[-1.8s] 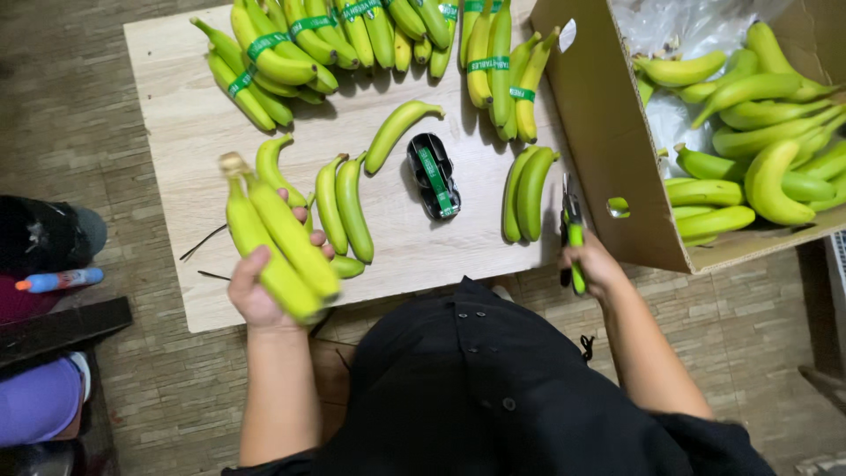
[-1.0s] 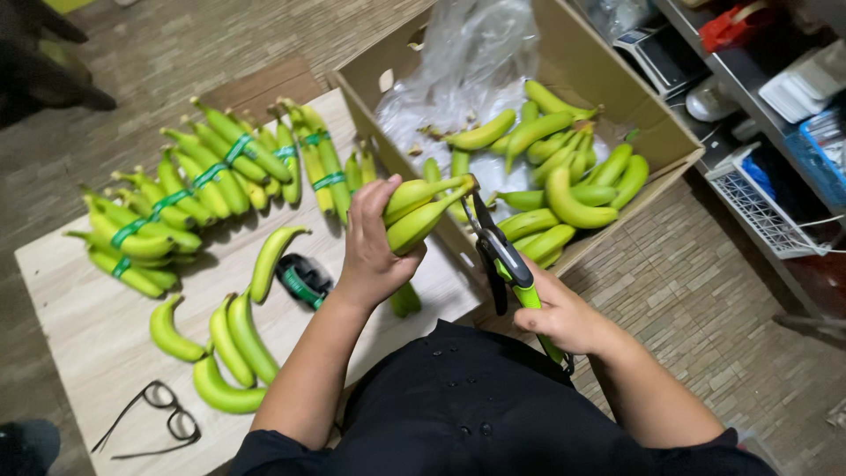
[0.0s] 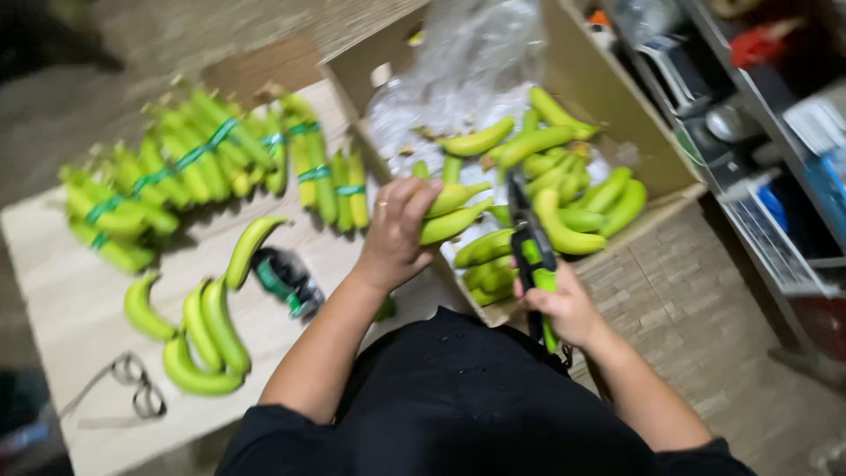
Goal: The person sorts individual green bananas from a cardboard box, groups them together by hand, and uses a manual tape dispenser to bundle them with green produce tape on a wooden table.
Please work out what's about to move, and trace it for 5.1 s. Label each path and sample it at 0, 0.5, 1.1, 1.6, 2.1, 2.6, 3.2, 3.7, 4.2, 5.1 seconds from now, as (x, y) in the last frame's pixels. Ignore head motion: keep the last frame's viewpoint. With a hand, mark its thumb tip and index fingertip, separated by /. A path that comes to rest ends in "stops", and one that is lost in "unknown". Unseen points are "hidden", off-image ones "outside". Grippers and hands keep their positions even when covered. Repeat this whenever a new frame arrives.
green and black pruning shears: (530, 251) (558, 213) (496, 249) (481, 266) (480, 267) (462, 270) (489, 265) (472, 271) (419, 304) (414, 279)
curved yellow-green banana: (449, 223) (220, 308) (136, 313) (154, 317) stops
yellow-green banana with brown marks: (448, 198) (237, 297) (153, 299) (184, 303) stops
slender yellow-green banana: (197, 327) (197, 327) (197, 327) (192, 324) (210, 326) (372, 238) (414, 236) (218, 271) (192, 339) (197, 312)
pair of green bananas: (385, 308) (385, 308) (385, 308) (385, 308) (385, 308) (385, 308) (385, 308) (385, 308) (385, 308) (373, 278)
left hand: (443, 229)/(438, 186) (249, 320)/(193, 304) (145, 328)/(134, 332) (204, 340)/(199, 349) (210, 351)/(198, 332) (360, 276)/(347, 241) (407, 268)/(390, 233) (248, 292)/(205, 291) (210, 349)/(175, 359) (202, 331)/(167, 329)
right hand: (521, 300)/(513, 284) (533, 267)/(516, 216) (471, 306)/(459, 253) (456, 323)/(445, 270) (462, 318)/(450, 271) (463, 323)/(445, 262) (489, 316)/(476, 280) (466, 318)/(453, 283) (402, 319)/(419, 295) (368, 296)/(395, 274)

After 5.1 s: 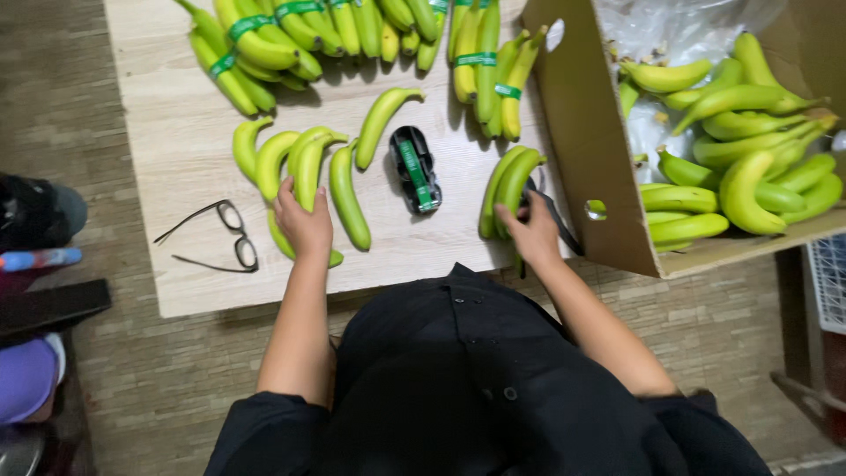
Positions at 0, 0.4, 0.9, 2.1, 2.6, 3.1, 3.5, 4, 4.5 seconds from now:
slender yellow-green banana: (309, 171) (314, 189) stops
pair of green bananas: (506, 189) (510, 180) (480, 199) (505, 176) (502, 177) (493, 182) stops
large green banana with long stem: (730, 99) (730, 99) (730, 99) (714, 97) (659, 72) (648, 98) (708, 73) (527, 191) (504, 200)
left hand: (321, 190)/(289, 177) (466, 207)/(449, 171) (468, 209)/(450, 189) (522, 207)/(484, 179) (520, 207)/(481, 175) (507, 223)/(471, 190) (499, 217)/(471, 186) (510, 228)/(498, 191) (429, 219)/(429, 212)
right hand: (499, 206)/(525, 192) (476, 222)/(508, 193) (592, 278)/(579, 244) (740, 116)/(731, 93) (665, 94)/(672, 80) (606, 157)/(608, 131) (765, 73)/(739, 63) (605, 187)/(618, 90) (507, 208)/(504, 197)

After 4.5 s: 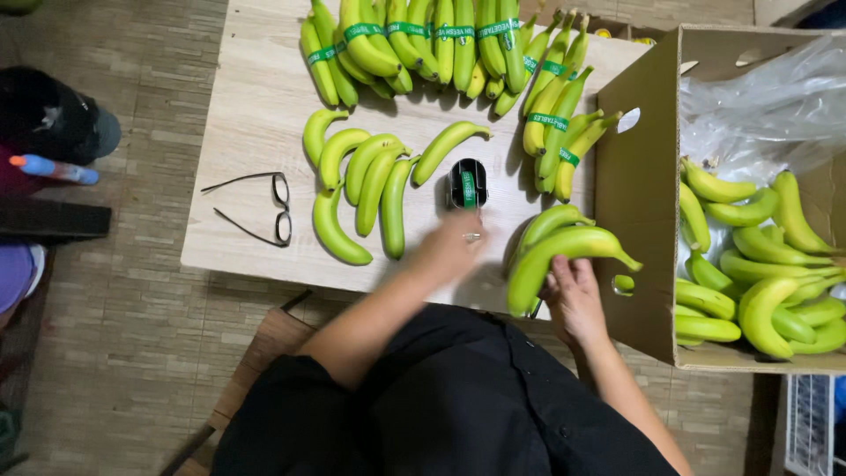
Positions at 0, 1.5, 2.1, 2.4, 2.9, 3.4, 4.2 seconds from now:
long green banana: (393, 208) (393, 208) (395, 191) (405, 208) (471, 247) (391, 186) (391, 197)
large green banana with long stem: (560, 247) (649, 297) (595, 260) (574, 245) (512, 234) (576, 251) (658, 290)
left hand: (488, 244)/(487, 237) (416, 177)/(405, 156) (406, 231)/(380, 202) (424, 225)/(385, 216) (481, 285)/(458, 235) (396, 220)/(376, 184) (351, 182)/(345, 165)
right hand: (559, 256)/(556, 245) (631, 301)/(639, 309) (580, 271)/(587, 265) (553, 256)/(563, 248) (492, 247)/(506, 230) (567, 257)/(581, 252) (646, 287)/(665, 296)

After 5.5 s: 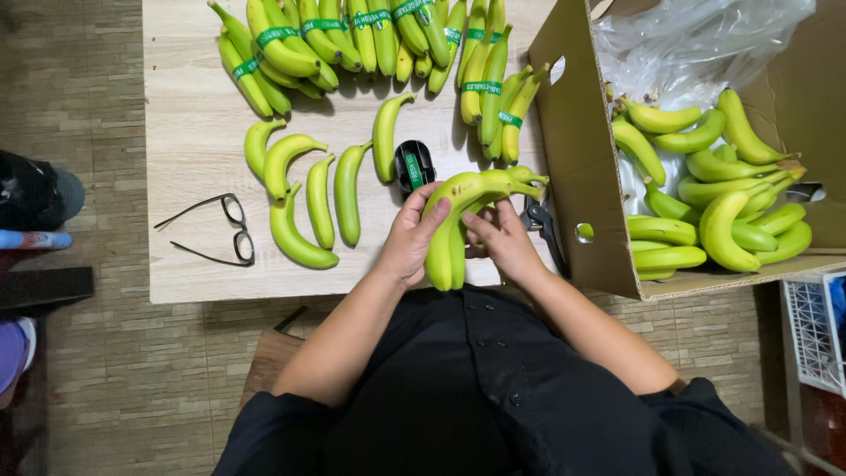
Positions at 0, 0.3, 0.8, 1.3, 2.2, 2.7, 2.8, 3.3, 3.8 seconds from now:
yellow-green banana with brown marks: (446, 212) (469, 222) (426, 242) (418, 259) (418, 243) (429, 243) (429, 248) (443, 258) (436, 262)
large green banana with long stem: (468, 212) (487, 222) (448, 244) (426, 264) (421, 246) (437, 246) (438, 251) (441, 270) (432, 273)
left hand: (447, 201)/(445, 186) (470, 215)/(475, 193) (444, 267)/(447, 250) (418, 291)/(424, 271) (414, 259)/(415, 214) (414, 268)/(408, 214) (413, 273)/(405, 227) (431, 282)/(432, 258) (422, 287)/(431, 264)
right hand: (466, 215)/(478, 198) (477, 204)/(481, 206) (465, 268)/(470, 237) (425, 274)/(432, 264) (420, 214)/(425, 213) (453, 296)/(451, 299) (451, 294)/(449, 297) (451, 290)/(450, 293) (438, 260)/(444, 233)

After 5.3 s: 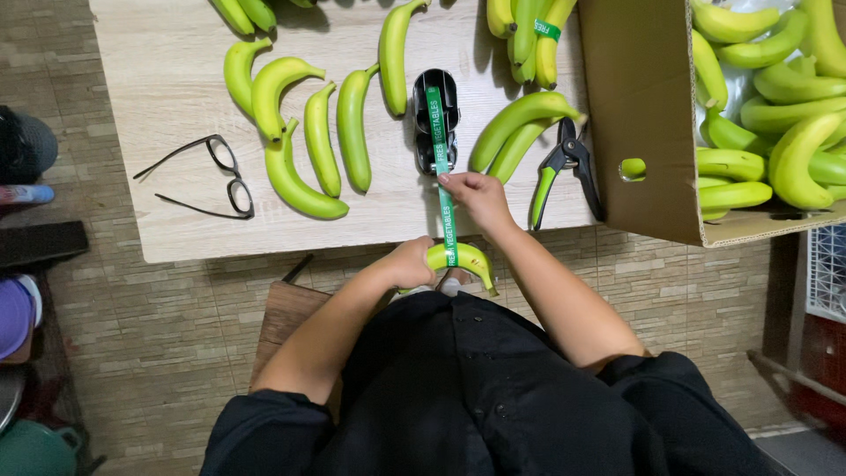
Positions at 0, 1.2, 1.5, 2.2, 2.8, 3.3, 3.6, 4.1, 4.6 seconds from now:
yellow-green banana with brown marks: (457, 257) (450, 236) (459, 231) outside outside stops
pair of green bananas: (512, 134) (512, 134) (512, 134) (512, 134) (521, 125) (522, 183) (517, 201) (512, 216) (522, 236)
large green banana with long stem: (460, 263) (445, 258) (449, 253) outside outside hidden hidden hidden hidden
left hand: (435, 285)/(437, 254) (435, 232)/(451, 233) (451, 225)/(469, 241) outside (409, 90)/(387, 66) (514, 169)/(510, 153) (503, 185)/(507, 163) (509, 195)/(500, 173) (536, 259)/(524, 197)
right hand: (439, 176)/(440, 180) (452, 214)/(444, 211) (465, 213)/(451, 198) (533, 223)/(533, 213) (472, 136)/(545, 141) (480, 203)/(527, 167) (521, 207)/(541, 170) (510, 216)/(541, 179) (515, 215)/(519, 211)

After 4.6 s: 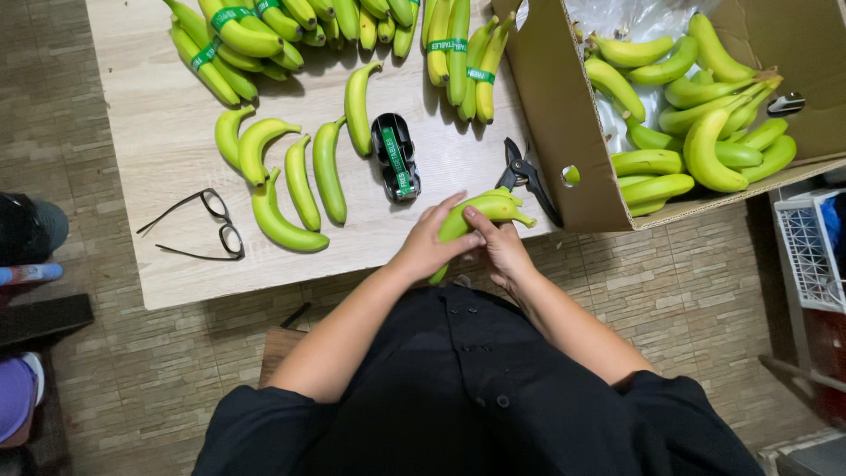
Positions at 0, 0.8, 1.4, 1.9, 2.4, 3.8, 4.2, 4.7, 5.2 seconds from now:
pair of green bananas: (465, 221) (402, 214) (406, 207) (422, 216) (434, 225) (438, 266) (437, 258) (426, 245) (409, 224)
left hand: (480, 240)/(466, 191) (402, 248)/(390, 187) (403, 232)/(401, 188) (416, 250)/(402, 221) (428, 255)/(431, 243) (432, 297)/(422, 279) (429, 291)/(425, 273) (409, 270)/(411, 231) (404, 203)/(418, 206)
right hand: (463, 209)/(472, 210) (412, 180)/(416, 179) (411, 207)/(416, 216) (448, 256)/(446, 262) (447, 248)/(447, 256) (418, 191)/(419, 168) (401, 197)/(404, 198) (413, 205)/(416, 208) (429, 219)/(409, 213)

